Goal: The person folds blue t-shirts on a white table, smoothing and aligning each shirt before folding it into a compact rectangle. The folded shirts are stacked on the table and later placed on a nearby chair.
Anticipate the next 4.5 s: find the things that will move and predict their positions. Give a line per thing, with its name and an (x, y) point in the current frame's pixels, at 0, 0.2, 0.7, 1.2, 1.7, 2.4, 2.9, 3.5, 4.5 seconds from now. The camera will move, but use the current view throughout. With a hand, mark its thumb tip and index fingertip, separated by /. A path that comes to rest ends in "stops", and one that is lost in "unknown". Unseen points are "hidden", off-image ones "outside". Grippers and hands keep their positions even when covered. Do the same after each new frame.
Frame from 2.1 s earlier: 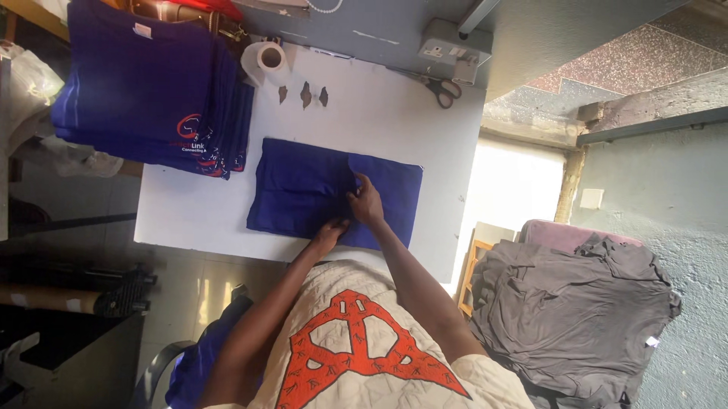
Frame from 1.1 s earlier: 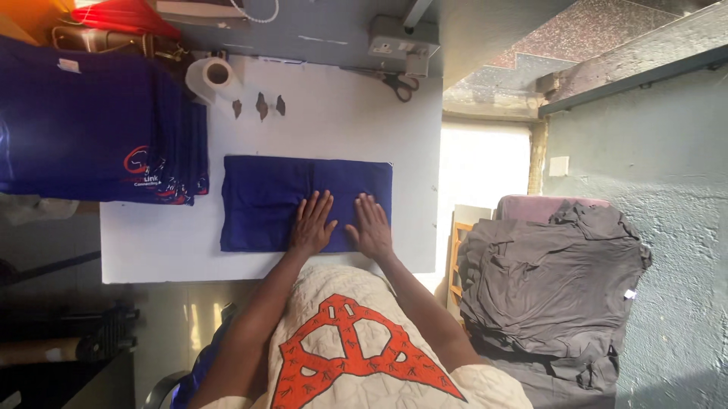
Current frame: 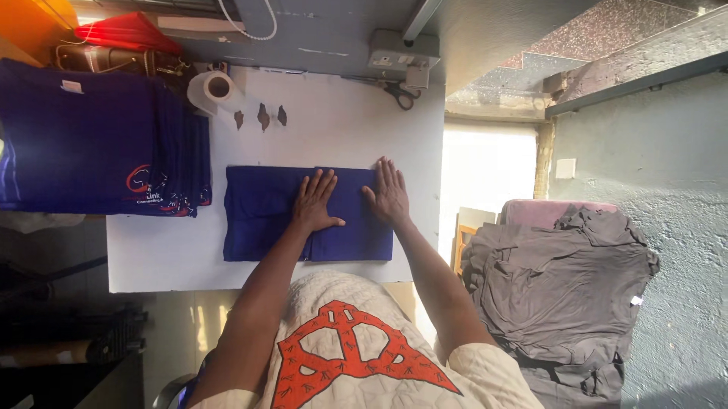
blue t-shirt with logo: (308, 214) (308, 214) (312, 214) (347, 207) (369, 209) (344, 204) (345, 207) stops
left hand: (345, 225)/(335, 179) (347, 224)/(335, 182) (311, 246)/(290, 223) (340, 239)/(327, 218) (344, 236)/(336, 227) (309, 227)/(307, 226) (318, 234)/(317, 210) (331, 232)/(317, 205) (330, 235)/(305, 214)
right hand: (361, 187)/(379, 165) (370, 185)/(392, 168) (381, 212)/(397, 206) (412, 202)/(420, 198) (406, 207)/(417, 190) (326, 215)/(329, 206) (319, 235)/(318, 220) (371, 205)/(389, 188) (365, 177)/(377, 159)

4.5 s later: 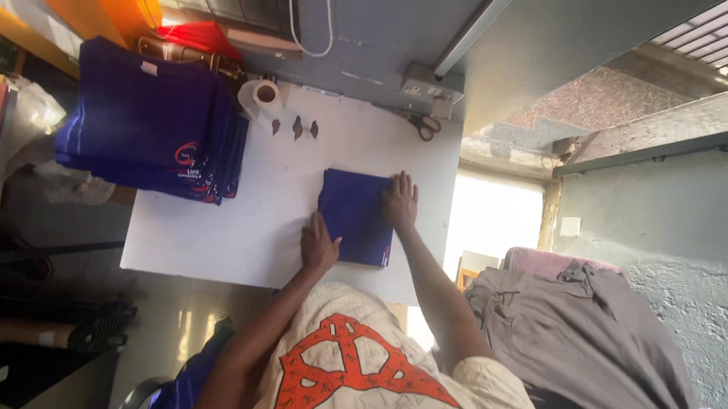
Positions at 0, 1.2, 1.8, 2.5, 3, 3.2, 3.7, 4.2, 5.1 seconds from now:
blue t-shirt with logo: (357, 217) (347, 240) (282, 255) (145, 154) (149, 116) (143, 113) stops
left hand: (340, 238)/(320, 214) (286, 201)/(302, 204) (233, 246)/(240, 233) (45, 93)/(69, 82) (83, 81)/(97, 86) (78, 74)/(92, 81) (84, 70)/(47, 32) (144, 91)/(105, 45) (125, 179)/(91, 156)
right hand: (383, 189)/(396, 175) (355, 234)/(355, 213) (307, 236)/(311, 214) (216, 137)/(234, 119) (185, 95)/(205, 94) (202, 97)/(218, 97) (173, 93)/(199, 80) (168, 92)/(188, 65) (161, 175)/(161, 155)

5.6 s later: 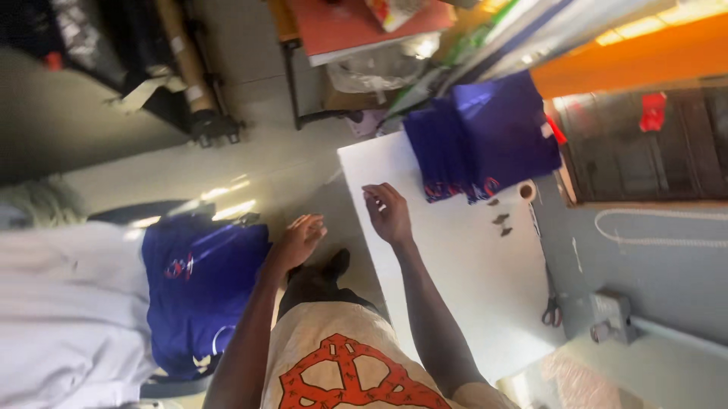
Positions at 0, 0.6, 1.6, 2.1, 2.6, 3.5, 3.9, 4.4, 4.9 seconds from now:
blue t-shirt with logo: (205, 290) (205, 290) (205, 290) (212, 295) (195, 304) (177, 315) (149, 339) (284, 285) (400, 258)
left hand: (323, 230)/(323, 217) (191, 292)/(188, 277) (103, 369)/(122, 356) (161, 327)/(165, 337) (134, 338)/(143, 335) (94, 385)/(78, 371) (78, 408)/(58, 395) (228, 333)/(228, 314) (348, 258)/(365, 248)
right hand: (365, 195)/(362, 189) (189, 249)/(185, 247) (136, 296)/(132, 296) (156, 282)/(152, 281) (155, 292)/(131, 298) (157, 279)/(149, 281) (154, 354)/(146, 343) (301, 303)/(293, 295) (505, 292)/(505, 288)

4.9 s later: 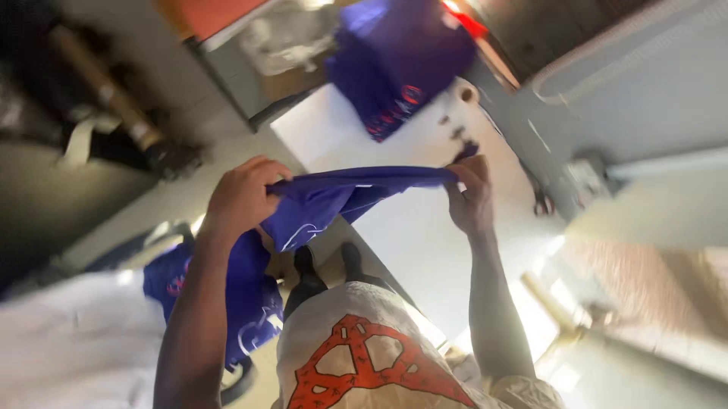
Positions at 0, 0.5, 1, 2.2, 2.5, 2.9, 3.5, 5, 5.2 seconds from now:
blue t-shirt with logo: (353, 191) (449, 248) (579, 362) (482, 239) (473, 221) (470, 214) (453, 217) (473, 215) (473, 215)
left hand: (279, 192)/(291, 178) (425, 166)/(423, 167) (585, 263)/(584, 246) (463, 157)/(458, 155) (466, 135)/(459, 134) (477, 128)/(472, 126) (481, 138)/(473, 132) (424, 220)/(433, 197) (423, 216)/(431, 193)
right hand: (446, 176)/(443, 172) (534, 311)/(531, 310) outside (411, 247)/(414, 242) (391, 220)/(392, 214) (395, 220)/(396, 210) (414, 251)/(451, 256) (488, 268)/(507, 272) (503, 294)/(504, 303)

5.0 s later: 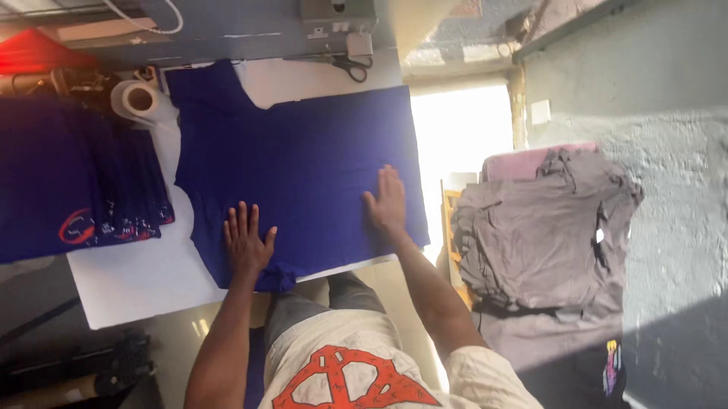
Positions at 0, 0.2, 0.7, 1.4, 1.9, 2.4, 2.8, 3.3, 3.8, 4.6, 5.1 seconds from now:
blue t-shirt with logo: (298, 182) (298, 182) (301, 192) (297, 196) (291, 217) (294, 182) (298, 179) (295, 180) (293, 186) stops
left hand: (276, 228)/(256, 205) (271, 227)/(250, 205) (285, 277)/(270, 267) (262, 291)/(248, 261) (246, 326)/(240, 305) (213, 211)/(197, 200) (217, 245)/(205, 243) (205, 248)/(200, 250) (208, 252)/(204, 261) (207, 248)/(201, 263) (301, 236)/(281, 218)
right hand: (365, 190)/(381, 169) (402, 181)/(414, 176) (409, 215)/(416, 216) (414, 230)/(425, 223) (418, 235)/(426, 222) (415, 191)/(414, 183) (412, 195)/(421, 190) (409, 202)/(419, 196) (407, 212)/(417, 203) (413, 218)/(422, 207) (330, 219)/(328, 209)

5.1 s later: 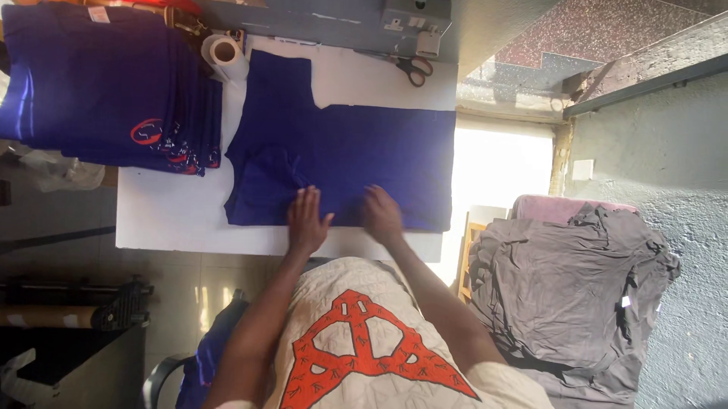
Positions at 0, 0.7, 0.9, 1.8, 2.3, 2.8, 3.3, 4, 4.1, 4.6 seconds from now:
left hand: (332, 213)/(318, 191) (282, 208)/(256, 186) (283, 202)/(256, 184) (272, 164)/(258, 156) (277, 171)/(263, 163) (264, 164)/(257, 159) (268, 156)/(265, 153) (262, 164)/(264, 160) (260, 168)/(261, 163) (251, 223)/(257, 216)
right hand: (362, 205)/(363, 195) (433, 203)/(452, 192) (442, 198)/(446, 199) (305, 198)/(309, 185) (297, 190)/(302, 180) (312, 180)/(317, 177) (304, 168)/(308, 166) (298, 166)/(299, 159) (300, 175)/(299, 168) (305, 220)/(295, 215)

